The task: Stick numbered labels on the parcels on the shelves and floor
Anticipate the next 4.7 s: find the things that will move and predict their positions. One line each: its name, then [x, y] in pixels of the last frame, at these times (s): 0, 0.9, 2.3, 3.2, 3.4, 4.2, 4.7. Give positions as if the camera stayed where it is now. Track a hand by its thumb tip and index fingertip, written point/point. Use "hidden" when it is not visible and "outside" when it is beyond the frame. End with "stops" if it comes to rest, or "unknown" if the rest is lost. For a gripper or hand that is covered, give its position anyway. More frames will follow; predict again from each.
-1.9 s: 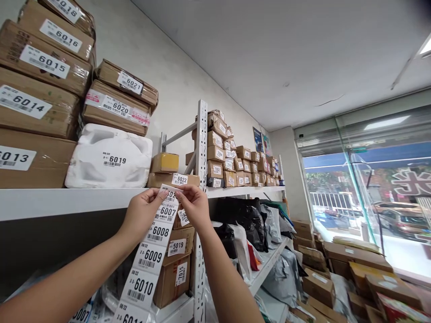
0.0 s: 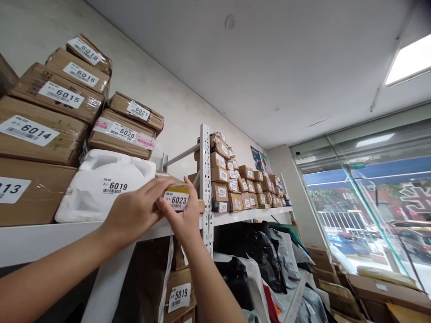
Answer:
strip of numbered labels: [158, 281] [167, 283] hidden hidden hidden hidden hidden
small cardboard box with yellow end: [175, 196] [169, 193] [169, 187] [169, 187] [169, 187] hidden hidden
white label 6023: [176, 200] [173, 231] [172, 188] [172, 188] [172, 188] hidden hidden
left hand: [165, 201]/[172, 183] [156, 221]/[176, 210] [102, 303]/[111, 291] unknown
right hand: [162, 199]/[188, 176] [193, 221]/[187, 196] outside unknown

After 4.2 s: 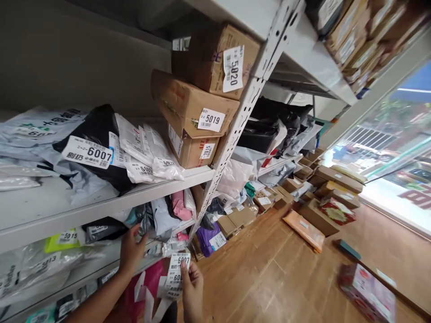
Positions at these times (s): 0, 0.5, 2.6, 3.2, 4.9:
strip of numbered labels: [176, 276] [154, 270] hidden [172, 236] [158, 242]
white label 6007: [181, 261] [156, 260] [143, 228] hidden hidden
left hand: [150, 232]/[149, 225] [159, 222]/[161, 215] [140, 219]/[141, 208] [155, 221]/[161, 214] [163, 213]/[161, 217]
right hand: [184, 262]/[178, 272] [158, 260]/[156, 267] unknown

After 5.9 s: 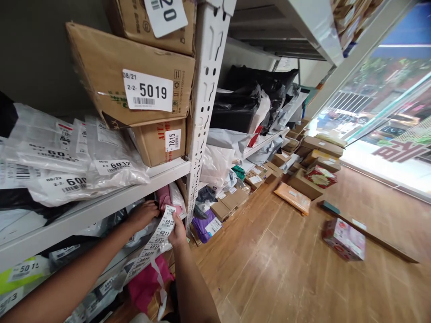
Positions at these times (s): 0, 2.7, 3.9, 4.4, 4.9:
strip of numbered labels: [159, 238] [154, 236] hidden [168, 237] [168, 232]
left hand: [154, 215]/[156, 219] [155, 217]/[154, 217] [154, 212]/[158, 214] [167, 204]/[174, 202] [170, 204]/[171, 203]
right hand: [175, 212]/[170, 211] [159, 209]/[161, 217] unknown

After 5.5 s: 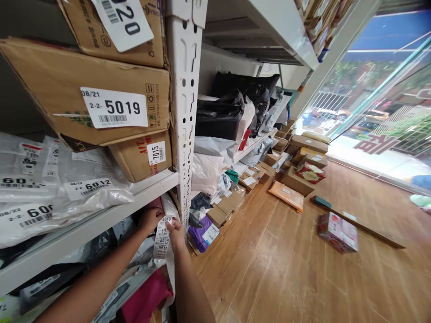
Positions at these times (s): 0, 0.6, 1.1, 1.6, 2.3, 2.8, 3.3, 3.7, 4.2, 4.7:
strip of numbered labels: [162, 240] [161, 242] [161, 240] [164, 239] [169, 237] [166, 231] [165, 231] [165, 231] [166, 232] [162, 237]
left hand: [165, 214]/[163, 215] [164, 215]/[164, 214] [164, 214]/[163, 213] [165, 219]/[164, 212] [151, 220]/[165, 218] [156, 227]/[157, 230] [156, 228]/[156, 231] [156, 228]/[156, 230] [162, 213]/[161, 214] [162, 214]/[161, 217]

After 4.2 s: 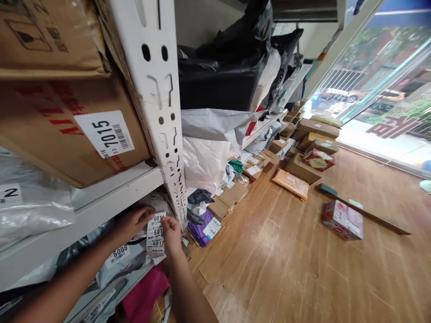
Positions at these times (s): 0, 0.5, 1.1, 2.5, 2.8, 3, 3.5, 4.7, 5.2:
strip of numbered labels: [156, 238] [152, 242] [158, 251] [170, 286] [170, 280] [168, 274] [157, 285] [153, 280] [154, 280]
white label 6015: hidden hidden hidden [173, 273] [170, 270] [168, 267] [156, 270] [152, 260] [151, 259]
left hand: [151, 214]/[152, 214] [153, 215]/[152, 217] [155, 213]/[154, 214] [145, 275]/[143, 276] unknown
right hand: [163, 216]/[157, 222] [157, 215]/[158, 227] [159, 241]/[168, 243] [172, 276]/[171, 277] [169, 272]/[168, 273] [167, 272]/[166, 271] [153, 280]/[152, 274] [152, 269]/[151, 268] [150, 274]/[149, 269]

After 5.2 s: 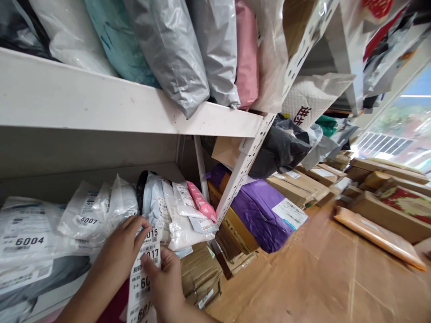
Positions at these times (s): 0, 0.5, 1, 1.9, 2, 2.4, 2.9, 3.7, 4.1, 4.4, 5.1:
strip of numbered labels: [143, 283] [149, 310] [190, 275] [182, 275] [183, 273] [204, 279] [215, 264] [206, 264] [210, 262] [226, 268] [221, 258]
white label 6015: [150, 235] hidden hidden hidden hidden hidden [138, 238] stops
white label 6017: [150, 255] [143, 310] [184, 245] [181, 235] [181, 232] [179, 232] hidden hidden hidden hidden hidden
white label 6018: hidden hidden hidden hidden hidden [189, 252] [209, 229] [197, 223] [195, 221] [197, 224] hidden
left hand: [149, 227]/[148, 231] [153, 228]/[144, 221] [143, 240]/[155, 231] [175, 228]/[172, 229] [173, 227]/[171, 229] [173, 227]/[169, 230] [173, 222]/[177, 209] [194, 218]/[188, 222] [189, 215]/[185, 216] [191, 221]/[184, 218] [183, 227]/[185, 230]
right hand: [145, 248]/[142, 249] outside [189, 248]/[181, 250] [189, 232]/[190, 248] [185, 238]/[184, 245] [190, 263]/[186, 258] [213, 229]/[205, 231] [199, 220]/[199, 231] [201, 233]/[200, 237] [213, 255]/[215, 252] [215, 233]/[206, 234]

